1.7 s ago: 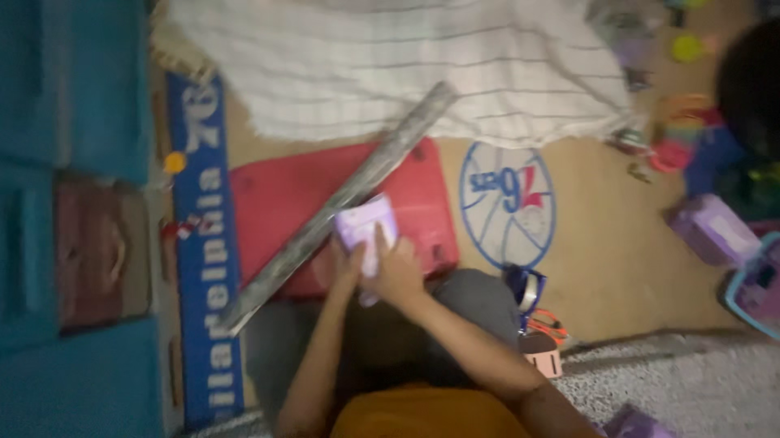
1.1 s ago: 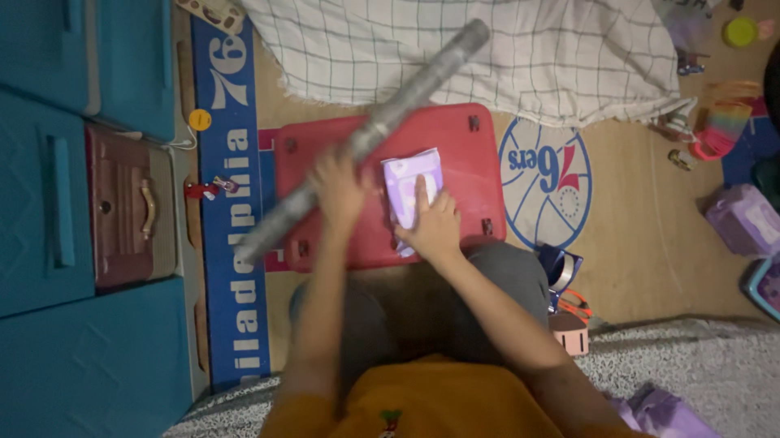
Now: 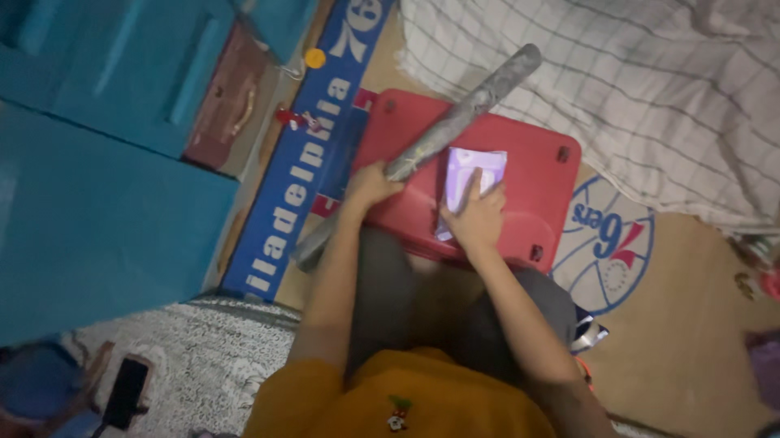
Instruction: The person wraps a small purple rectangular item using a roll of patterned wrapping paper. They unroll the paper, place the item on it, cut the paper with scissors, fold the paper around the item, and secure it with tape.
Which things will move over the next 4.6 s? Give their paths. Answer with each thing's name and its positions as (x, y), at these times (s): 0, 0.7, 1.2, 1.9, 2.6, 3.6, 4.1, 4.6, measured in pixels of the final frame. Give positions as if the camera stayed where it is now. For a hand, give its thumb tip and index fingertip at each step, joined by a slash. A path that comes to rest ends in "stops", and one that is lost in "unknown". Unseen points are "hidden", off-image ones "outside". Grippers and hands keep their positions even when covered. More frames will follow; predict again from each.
purple wipes pack: (472, 190) (491, 181) (504, 171) (544, 272) stops
gray patterned wrapping paper roll: (418, 155) (439, 129) (458, 145) (557, 186) (616, 340) (633, 355) (635, 237) (483, 191)
orange-handled scissors: (584, 370) (584, 370) (584, 370) (584, 370) (584, 370) (639, 394) (762, 277) (693, 278)
left hand: (399, 186)/(385, 167) (410, 183)/(391, 154) (437, 179)/(419, 153) (484, 231)/(472, 200) (605, 351)/(604, 332) (633, 363)/(628, 358) (567, 285)/(572, 250) (467, 250)/(473, 214)
right hand: (439, 205)/(482, 168) (450, 200)/(484, 167) (465, 203)/(482, 173) (511, 219)/(531, 211) (626, 351)/(638, 349) (630, 367)/(650, 375) (659, 307)/(689, 319) (622, 317)/(671, 298)

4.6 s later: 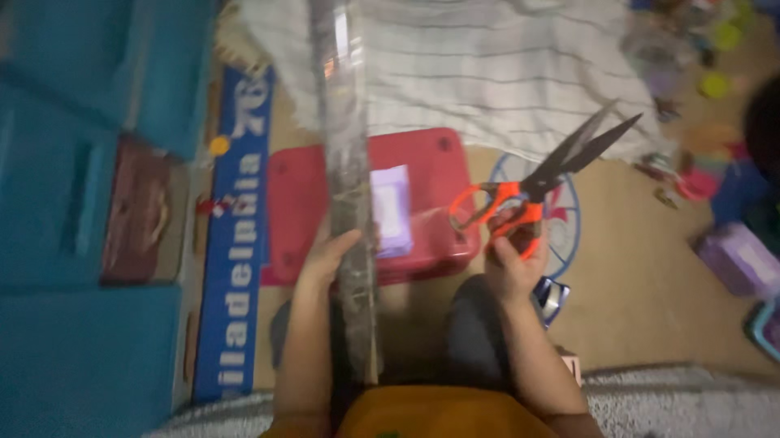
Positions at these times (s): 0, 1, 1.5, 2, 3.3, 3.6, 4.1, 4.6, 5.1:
gray patterned wrapping paper roll: (349, 176) (375, 179) (397, 177) (392, 183) (379, 187) (378, 182) (359, 194) (392, 170) (380, 120)
orange-handled scissors: (534, 189) (428, 279) (424, 269) (417, 263) (417, 268) (419, 267) (465, 261) (415, 233) (426, 224)
left hand: (358, 233)/(360, 203) (367, 232)/(390, 218) (384, 226)/(403, 215) (382, 230)/(416, 229) (385, 238)/(423, 227) (390, 235)/(427, 227) (361, 245)/(410, 234) (403, 242)/(414, 224) (407, 242)/(419, 215)
right hand: (496, 242)/(527, 212) (476, 324)/(415, 284) (472, 306)/(411, 277) (471, 297)/(411, 271) (464, 312)/(415, 278) (467, 311)/(422, 282) (513, 288)/(456, 265) (466, 263)/(414, 260) (466, 260)/(412, 230)

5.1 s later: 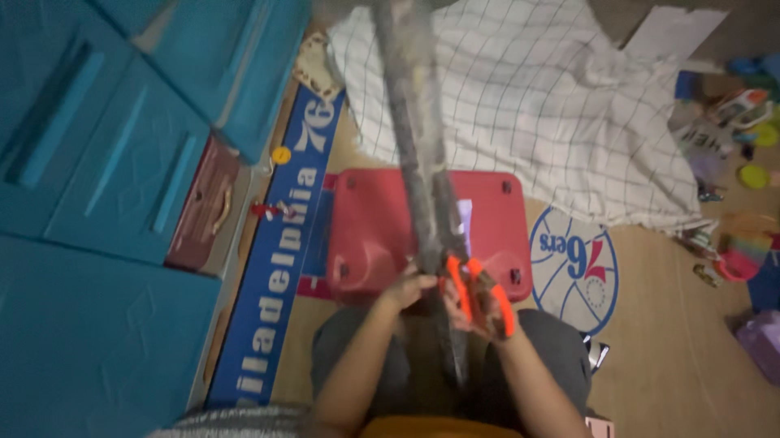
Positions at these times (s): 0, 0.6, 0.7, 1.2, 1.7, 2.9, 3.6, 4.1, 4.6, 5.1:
gray patterned wrapping paper roll: (423, 164) (445, 162) (411, 176) (284, 225) (275, 213) (388, 210) (472, 225) (539, 246) (542, 270) (540, 251)
orange-handled scissors: (462, 262) (464, 252) (462, 267) (455, 306) (512, 283) (425, 265) (487, 263) (541, 302) (548, 309) (549, 297)
blue tape dispenser: (595, 354) (595, 354) (595, 354) (595, 354) (595, 354) (595, 354) (595, 354) (574, 324) (547, 343) (559, 306)
left hand: (432, 280)/(445, 256) (427, 262)/(432, 243) (412, 255)/(428, 235) (383, 232)/(368, 197) (354, 224)/(339, 191) (400, 204)/(381, 201) (471, 245)/(485, 236) (536, 263)/(541, 258) (548, 271)/(550, 281) (547, 259)/(549, 267)
right hand: (499, 300)/(445, 266) (505, 302)/(451, 254) (502, 310)/(447, 268) (500, 351)/(442, 315) (525, 309)/(501, 301) (430, 276)/(436, 255) (486, 271)/(493, 249) (537, 326)/(554, 316) (508, 355)/(547, 361) (540, 326)/(568, 330)

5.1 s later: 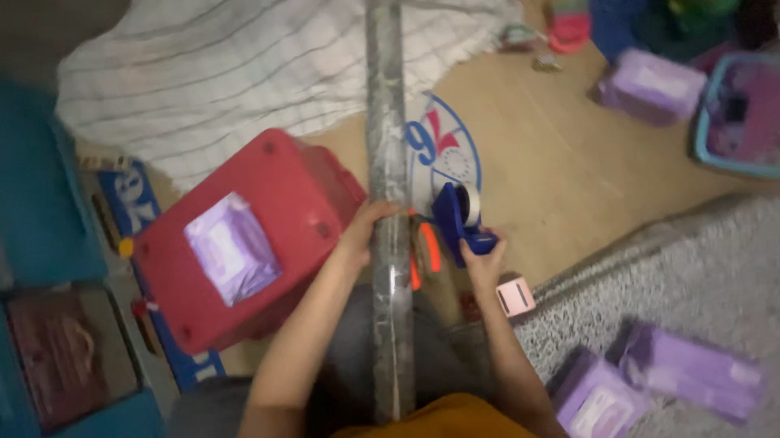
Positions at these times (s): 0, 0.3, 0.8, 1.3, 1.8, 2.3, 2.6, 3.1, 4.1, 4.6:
gray patterned wrapping paper roll: (389, 201) (264, 210) (122, 349) (221, 260) (233, 241) (281, 217) (300, 215) (278, 215) (272, 203) (287, 205)
orange-handled scissors: (422, 241) (317, 220) (157, 324) (258, 268) (262, 253) (316, 240) (329, 238) (301, 223) (289, 205) (305, 207)
blue tape dispenser: (461, 223) (395, 201) (282, 216) (281, 192) (295, 181) (306, 179) (317, 181) (277, 173) (292, 167) (292, 167)
red plastic bin: (246, 243) (246, 243) (246, 243) (246, 243) (246, 243) (246, 243) (246, 243) (246, 243) (264, 204) (302, 202)
left hand: (397, 206)/(410, 208) (261, 204)/(280, 194) (82, 336)/(121, 299) (209, 246)/(224, 232) (229, 231)/(225, 205) (292, 224)/(275, 209) (318, 227)/(294, 219) (279, 202)/(254, 193) (273, 190)/(254, 180) (295, 200)/(275, 192)
right hand: (464, 243)/(490, 231) (415, 235)/(450, 209) (308, 227)/(325, 201) (307, 220)/(321, 184) (319, 220)/(324, 159) (321, 218)/(323, 156) (332, 222)/(335, 165) (285, 212)/(300, 149) (305, 97)/(304, 95) (284, 148)/(278, 125)

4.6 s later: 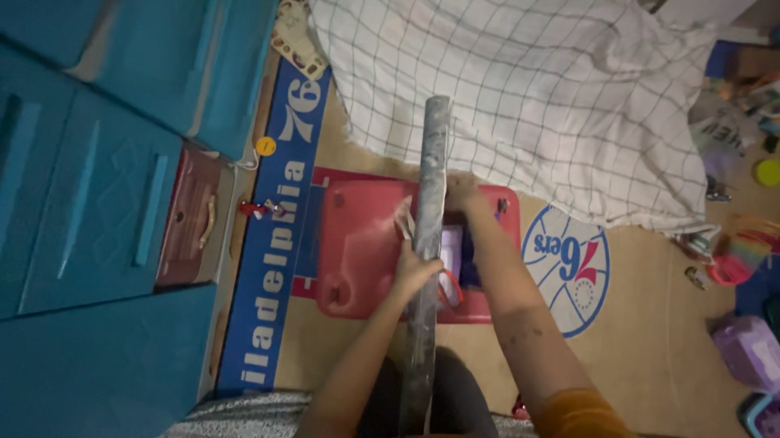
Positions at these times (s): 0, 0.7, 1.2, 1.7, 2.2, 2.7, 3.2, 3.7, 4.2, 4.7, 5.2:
gray patterned wrapping paper roll: (427, 262) (424, 251) (425, 273) (421, 285) (376, 281) (381, 264) (384, 269) (375, 270) (386, 284) (376, 284) (378, 276)
orange-handled scissors: (441, 274) (439, 274) (405, 253) (442, 282) (482, 313) (424, 341) (424, 341) (411, 341) (403, 339) (438, 366) (436, 356)
red plastic bin: (418, 251) (414, 253) (418, 285) stops
left hand: (439, 265)/(420, 242) (436, 259)/(414, 235) (439, 269)/(417, 249) (435, 309)/(418, 274) (390, 293)/(383, 268) (397, 276)/(366, 260) (399, 284)/(368, 264) (364, 290)/(349, 271) (344, 285)/(328, 266) (376, 301)/(369, 289) (406, 301)/(373, 278)
right hand: (433, 199)/(437, 177) (441, 195)/(453, 181) (419, 321)/(445, 273) (413, 345)/(434, 293) (460, 317)/(478, 294) (414, 348)/(427, 321) (413, 347)/(431, 319) (388, 361)/(423, 317) (384, 365)/(419, 318) (421, 392)/(452, 351) (430, 379)/(452, 341)

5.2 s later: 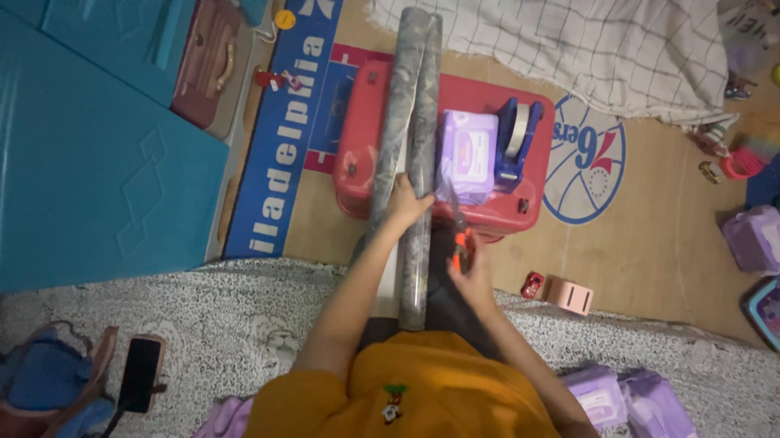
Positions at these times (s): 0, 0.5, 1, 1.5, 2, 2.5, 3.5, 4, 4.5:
purple wipes pack: (468, 157) (468, 157) (468, 157) (468, 157) (485, 146) (482, 150) (416, 151) (427, 170) (430, 175)
gray patterned wrapping paper roll: (408, 170) (409, 170) (411, 167) (416, 166) (401, 153) (400, 149) (424, 193) (418, 203) (418, 196)
orange-handled scissors: (461, 231) (564, 162) (537, 167) (551, 181) stops
left hand: (432, 196)/(403, 173) (434, 199)/(401, 177) (433, 198)/(401, 175) (434, 196)/(399, 170) (422, 194)/(393, 157) (414, 196)/(394, 157) (419, 198)/(407, 173) (372, 186)/(354, 179) (361, 165)/(359, 175)
right hand: (449, 260)/(474, 230) (540, 184)/(574, 164) (520, 196)/(540, 169) (462, 202)/(492, 180) (455, 183)/(494, 161) (463, 166)/(517, 133) (415, 171)/(453, 134) (406, 197)/(430, 151) (409, 201)/(438, 157)

